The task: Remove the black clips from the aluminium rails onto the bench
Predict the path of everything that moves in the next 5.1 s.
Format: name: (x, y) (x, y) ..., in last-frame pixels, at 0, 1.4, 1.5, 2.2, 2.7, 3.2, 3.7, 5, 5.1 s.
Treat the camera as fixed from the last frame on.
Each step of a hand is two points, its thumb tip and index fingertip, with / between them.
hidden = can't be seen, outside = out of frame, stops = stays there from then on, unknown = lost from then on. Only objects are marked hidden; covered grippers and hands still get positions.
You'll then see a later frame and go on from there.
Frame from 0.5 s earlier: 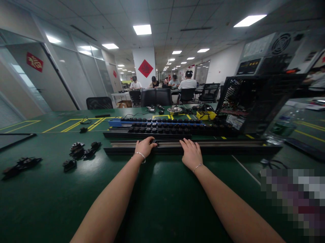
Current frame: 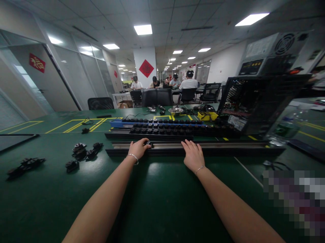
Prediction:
black clip: (149, 144) (122, 142) (120, 142) (106, 142) (101, 144) (106, 151) stops
black aluminium rail: (151, 136) (151, 136) (151, 136) (151, 136) (152, 136) (157, 138) (157, 133) (177, 151) (177, 150)
left hand: (149, 145)/(149, 141) (120, 146)/(121, 141) (118, 146)/(118, 142) (104, 146)/(105, 143) (95, 150)/(96, 147) (125, 138)/(125, 137) (124, 132)/(123, 132) (142, 154)/(142, 153) (144, 152)/(144, 152)
right hand: (188, 155)/(182, 143) (179, 151)/(182, 149) (179, 151)/(182, 149) (179, 152)/(182, 150) (191, 137)/(193, 136) (190, 139)/(192, 141) (203, 133)/(205, 133) (229, 152)/(229, 151) (229, 152)/(229, 150)

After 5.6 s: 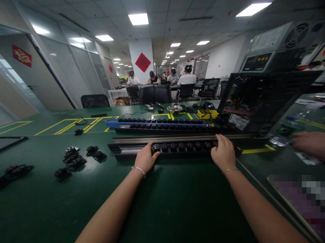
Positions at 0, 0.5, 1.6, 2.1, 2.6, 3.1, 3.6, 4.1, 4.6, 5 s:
black clip: (156, 147) (158, 147) (145, 148) (139, 148) (129, 149) (120, 149) (104, 152) (92, 157) (92, 163) (92, 163)
left hand: (157, 153)/(152, 144) (158, 149)/(155, 145) (148, 149)/(144, 147) (142, 149)/(138, 147) (131, 149)/(127, 147) (123, 149)/(120, 147) (109, 150)/(104, 150) (98, 155)/(89, 153) (160, 151)/(159, 144) (169, 149)/(167, 143)
right hand: (215, 147)/(216, 135) (163, 154)/(160, 145) (166, 155)/(162, 147) (169, 154)/(165, 147) stops

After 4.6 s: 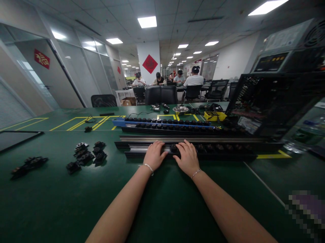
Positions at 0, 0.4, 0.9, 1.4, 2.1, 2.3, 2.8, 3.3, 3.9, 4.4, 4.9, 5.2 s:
black clip: (174, 149) (173, 148) (166, 148) (158, 148) (149, 147) (148, 147) (140, 147) (135, 147) (125, 147) (110, 152) (98, 155) hidden
left hand: (165, 151)/(164, 144) (174, 149)/(172, 143) (168, 148)/(167, 144) (159, 149)/(159, 144) (150, 149)/(151, 143) (149, 149)/(150, 144) (141, 149)/(141, 144) (135, 149)/(136, 144) (126, 149)/(128, 145) (110, 153)/(111, 149) (96, 156)/(99, 152) (114, 147)/(112, 140)
right hand: (175, 154)/(175, 146) (176, 155)/(175, 146) (175, 155)/(175, 151) (175, 155)/(176, 153) (175, 155)/(176, 154) (175, 155)/(175, 154) (175, 155)/(176, 154) (175, 155)/(176, 154) (175, 155)/(176, 153) (175, 155)/(176, 153) (175, 155)/(176, 153) (184, 152)/(182, 144)

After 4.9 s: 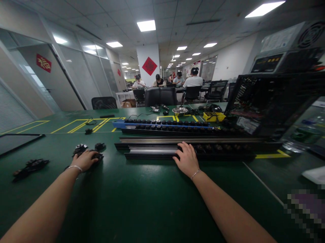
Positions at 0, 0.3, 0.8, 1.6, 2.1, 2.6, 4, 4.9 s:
black clip: hidden (182, 149) (181, 148) (174, 148) (166, 148) (158, 148) (141, 148) (133, 149)
left hand: (97, 158)/(99, 154) (114, 149)/(112, 142) (182, 152)/(179, 143) (175, 150)/(175, 146) (166, 150)/(167, 146) (158, 150)/(159, 146) (140, 150)/(142, 146) (133, 151)/(134, 146)
right hand: (175, 156)/(175, 154) (183, 153)/(182, 145) (190, 150)/(188, 145) stops

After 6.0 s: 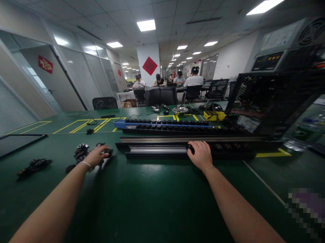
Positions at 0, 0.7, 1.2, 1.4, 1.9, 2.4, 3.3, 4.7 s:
black clip: (109, 153) (100, 157) hidden hidden hidden hidden hidden hidden
black clip: hidden (191, 147) (191, 147) (192, 146) (182, 147) (172, 147) (148, 147) (124, 149)
left hand: (107, 154)/(109, 150) (105, 149)/(104, 142) (186, 151)/(185, 143) (194, 151)/(192, 144) (185, 150)/(184, 145) (174, 150)/(174, 145) (148, 150)/(150, 146) (123, 150)/(122, 147)
right hand: (190, 149)/(188, 145) (194, 149)/(190, 142) (199, 147)/(196, 144) stops

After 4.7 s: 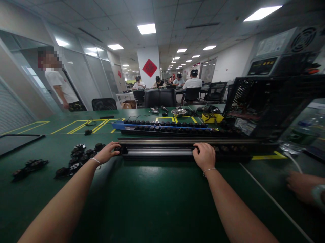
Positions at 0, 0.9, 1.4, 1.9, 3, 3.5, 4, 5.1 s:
black clip: (122, 150) (98, 163) stops
black clip: hidden hidden (196, 149) (195, 148) (172, 149) (162, 150) (155, 152) (125, 157)
left hand: (121, 152)/(120, 149) (110, 153)/(108, 145) (178, 152)/(178, 146) (197, 153)/(194, 146) (174, 152)/(174, 147) (162, 152)/(162, 147) (155, 155)/(156, 150) (123, 158)/(125, 154)
right hand: (196, 149)/(194, 146) (196, 150)/(194, 147) (198, 150)/(195, 145) (202, 150)/(199, 144) (203, 151)/(200, 147) (203, 151)/(199, 147) (204, 152)/(201, 150) (204, 152)/(202, 153)

